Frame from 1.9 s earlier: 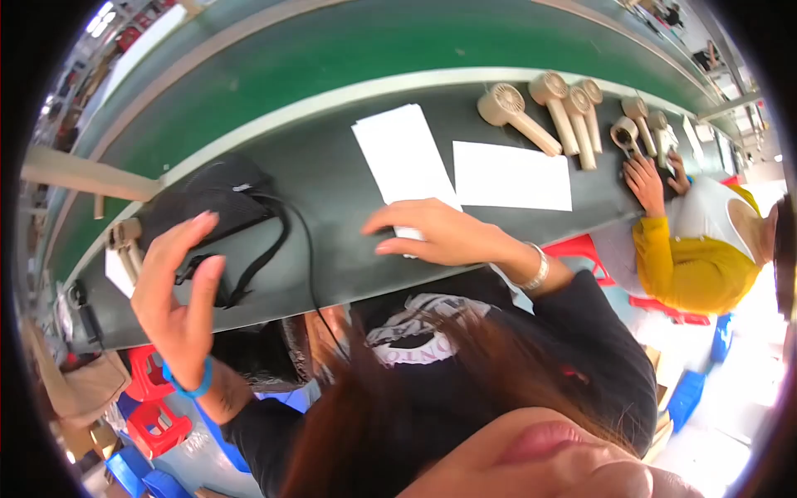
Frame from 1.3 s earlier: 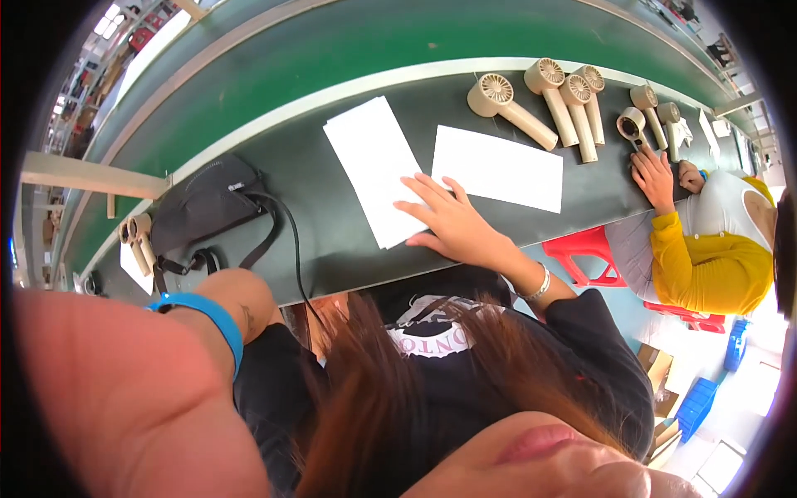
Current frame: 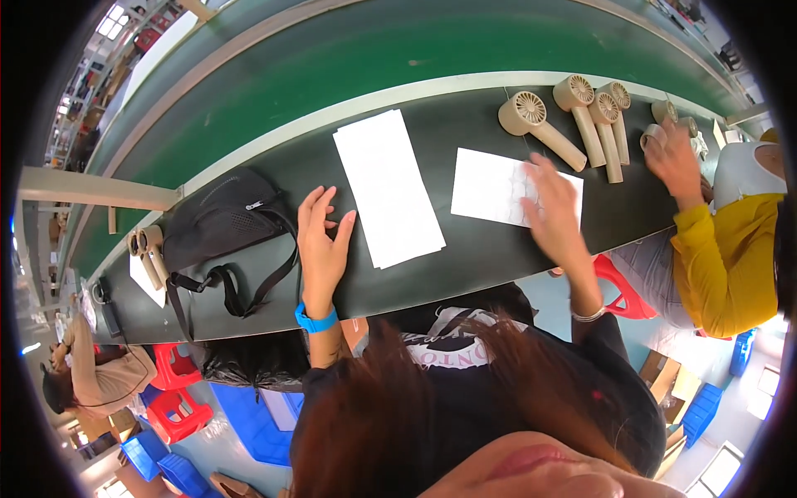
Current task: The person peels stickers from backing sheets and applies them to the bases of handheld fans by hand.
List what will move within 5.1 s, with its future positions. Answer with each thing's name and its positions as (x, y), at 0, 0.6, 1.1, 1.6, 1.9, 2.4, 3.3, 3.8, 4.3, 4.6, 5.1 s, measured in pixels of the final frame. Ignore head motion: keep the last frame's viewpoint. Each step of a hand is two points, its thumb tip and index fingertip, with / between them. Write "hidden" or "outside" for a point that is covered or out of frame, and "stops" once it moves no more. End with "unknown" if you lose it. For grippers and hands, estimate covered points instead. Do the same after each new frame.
white sticker sheet: (511, 190) (497, 205) (498, 226) (495, 218) (493, 217) (489, 222) (490, 223) (484, 213) (482, 215) (478, 149) (476, 161)
small white sticker: hidden hidden hidden hidden hidden (482, 156) (447, 112) (431, 95) (474, 30) (602, 8) outside
left hand: (350, 213)/(334, 188) (393, 222)/(377, 197) (474, 199)/(459, 163) (475, 202)/(455, 159) (474, 203)/(453, 160) (474, 201)/(454, 159) (472, 200)/(441, 147) (469, 198)/(436, 143) (450, 198)/(439, 156) (462, 198)/(445, 155) (463, 196)/(451, 158)
right hand: (515, 210)/(517, 173) (516, 200)/(523, 191) (482, 157)/(483, 144) (482, 161)/(484, 150) (477, 161)/(480, 152) (480, 155)/(482, 148) (481, 157)/(459, 121) (473, 138)/(441, 104) (469, 153)/(487, 48) (535, 331)/(608, 37) (663, 377)/(653, 18)

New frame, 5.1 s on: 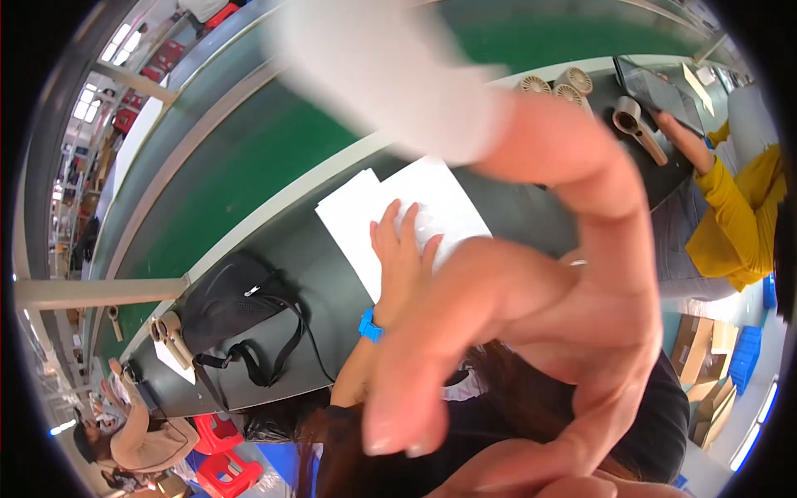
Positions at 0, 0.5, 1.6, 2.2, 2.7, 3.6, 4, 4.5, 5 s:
white sticker sheet: (438, 209) (432, 214) (440, 218) (446, 227) (430, 204) (450, 215) (440, 215) (435, 223) (433, 209)
stack of white sticker sheets: (355, 227) (355, 227) (355, 227) (355, 227) (360, 231) (370, 250) (369, 249) (368, 255) (371, 248)
small white sticker: (386, 75) (459, 33) (528, 50) hidden hidden hidden hidden hidden hidden
left hand: (441, 240)/(420, 207) (429, 244)/(407, 213) (433, 243)/(417, 215) (439, 244)/(419, 215) (406, 240)/(394, 209) (400, 250)/(408, 205) (412, 240)/(399, 202) (404, 244)/(386, 196) (389, 258)/(351, 218)
right hand: outside/(516, 27) (447, 470)/(535, 40) outside/(561, 330) unknown

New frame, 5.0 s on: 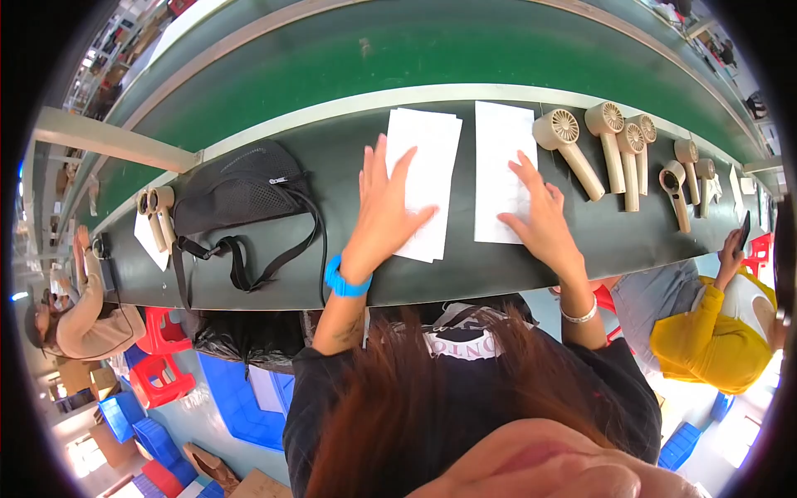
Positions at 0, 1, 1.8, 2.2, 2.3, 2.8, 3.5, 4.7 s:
white sticker sheet: (504, 172) (459, 185) (495, 150) stops
stack of white sticker sheets: (421, 184) (432, 160) (442, 150) stops
small white sticker: hidden (519, 166) (599, 157) (638, 155) (632, 160) (571, 199) (527, 223) (510, 226)
beige handheld fan: (568, 148) (568, 148) (562, 158) (573, 180) (564, 187) (492, 183) (474, 187) (482, 185)
left hand: (430, 203)/(409, 149) (463, 224)/(455, 186) (462, 225)/(452, 186) (519, 217)/(523, 177) (543, 219)/(547, 178) (496, 220)/(510, 186) (482, 223)/(488, 192) (496, 235)/(509, 195)
right hand: (502, 218)/(517, 158) (500, 234)/(501, 201) (574, 195)/(613, 166) (556, 181)/(633, 166) (544, 186)/(623, 173) (568, 214)/(585, 201) (535, 226)/(544, 218) (526, 225)/(556, 197)

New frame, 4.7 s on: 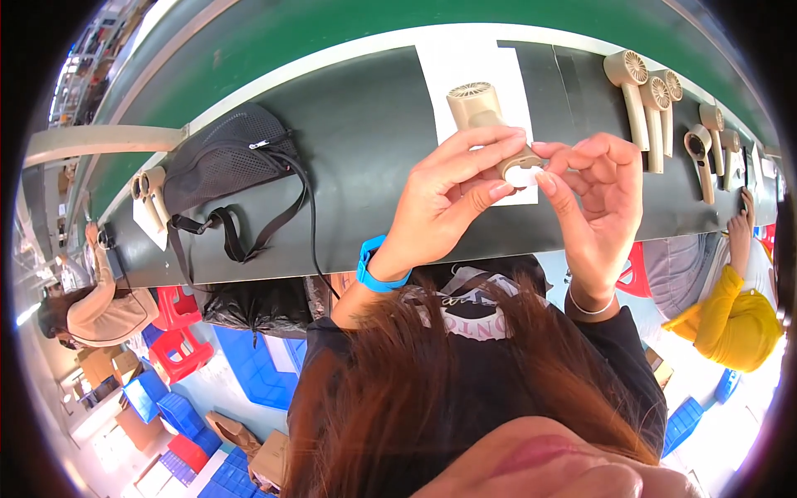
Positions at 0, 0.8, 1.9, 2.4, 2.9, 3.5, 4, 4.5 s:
small white sticker: (523, 176) (525, 179) (509, 168) (507, 164) hidden hidden hidden hidden
beige handheld fan: (488, 126) (490, 125) (485, 120) (470, 104) outside outside stops
left hand: (507, 185)/(521, 139) (510, 190)/(526, 149) (491, 165)/(507, 138) (511, 174)/(508, 144) (404, 102)/(404, 83) (392, 104)/(370, 79) (403, 101)/(381, 77) (414, 100)/(394, 77)
right hand: (543, 175)/(579, 145) (542, 179)/(579, 144) (520, 158)/(499, 118) (501, 144)/(478, 105) outside (558, 151)/(569, 108) (558, 178)/(565, 144) (558, 184)/(573, 149)

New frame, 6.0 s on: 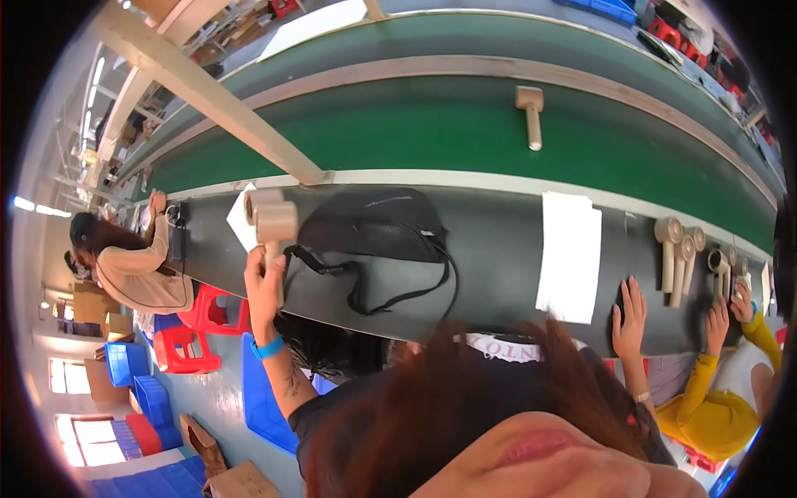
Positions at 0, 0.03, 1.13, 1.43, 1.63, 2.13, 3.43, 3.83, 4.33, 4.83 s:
white sticker sheet: (575, 261) (575, 261) (575, 261) (575, 261) (575, 261) (575, 261) (672, 254) (676, 259) (699, 312) (699, 312)
pair of beige handheld fans: (270, 232) (284, 230) (649, 253) stops
white backing sheets: (242, 219) (242, 219) (242, 219) (248, 226) (248, 222) (252, 204) (262, 201) (262, 199) (289, 212) (289, 212)
left hand: (279, 257)/(274, 246) (293, 262)/(287, 246) (467, 216)/(468, 189) (251, 237)/(231, 244) (274, 193)/(252, 201) (274, 208)/(254, 214) (279, 210)/(252, 215) (281, 208)/(259, 213) (289, 182)/(273, 165) (544, 237)/(548, 210)
right hand: (618, 306)/(625, 282) (618, 305)/(625, 281) (663, 266)/(672, 257) (690, 289)/(670, 257) (681, 317)/(675, 291) (682, 310)/(679, 284) (671, 297)/(680, 292) (669, 288)/(682, 280) (558, 305)/(569, 283) (567, 275)/(597, 245)

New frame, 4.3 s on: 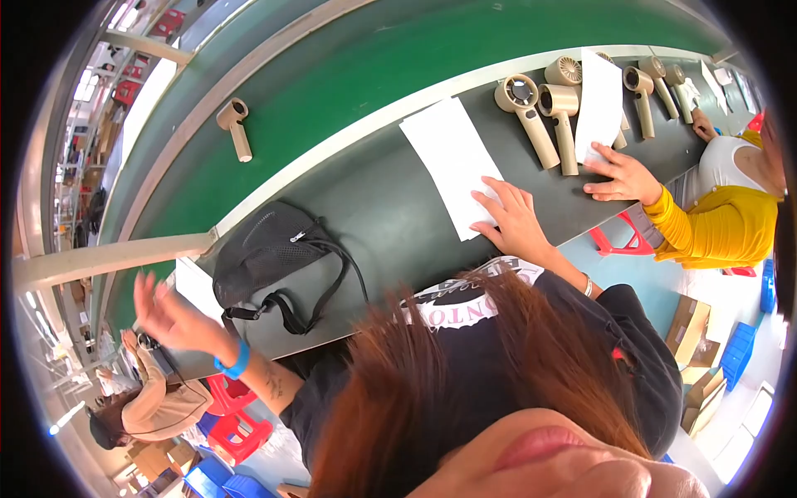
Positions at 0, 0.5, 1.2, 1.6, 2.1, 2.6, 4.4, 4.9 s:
stack of white sticker sheets: (453, 167) (454, 166) (416, 162) (371, 197) (402, 176) (439, 162) (469, 172) (469, 172)
white sticker sheet: hidden hidden (477, 191) (446, 173) (479, 147) (461, 163) (487, 164) (487, 164)
left hand: (163, 284)/(146, 280) (421, 163)/(409, 135) (385, 157)/(385, 146) (331, 189)/(331, 177) (371, 166)/(372, 151) (422, 143)/(415, 132) (270, 197)/(243, 186) (194, 399)/(184, 400)
right hand: (478, 220)/(476, 193) (472, 184)/(486, 138) (476, 162)/(482, 146) (459, 182)/(467, 148) (506, 145)/(500, 128) (467, 167)/(471, 150) unknown

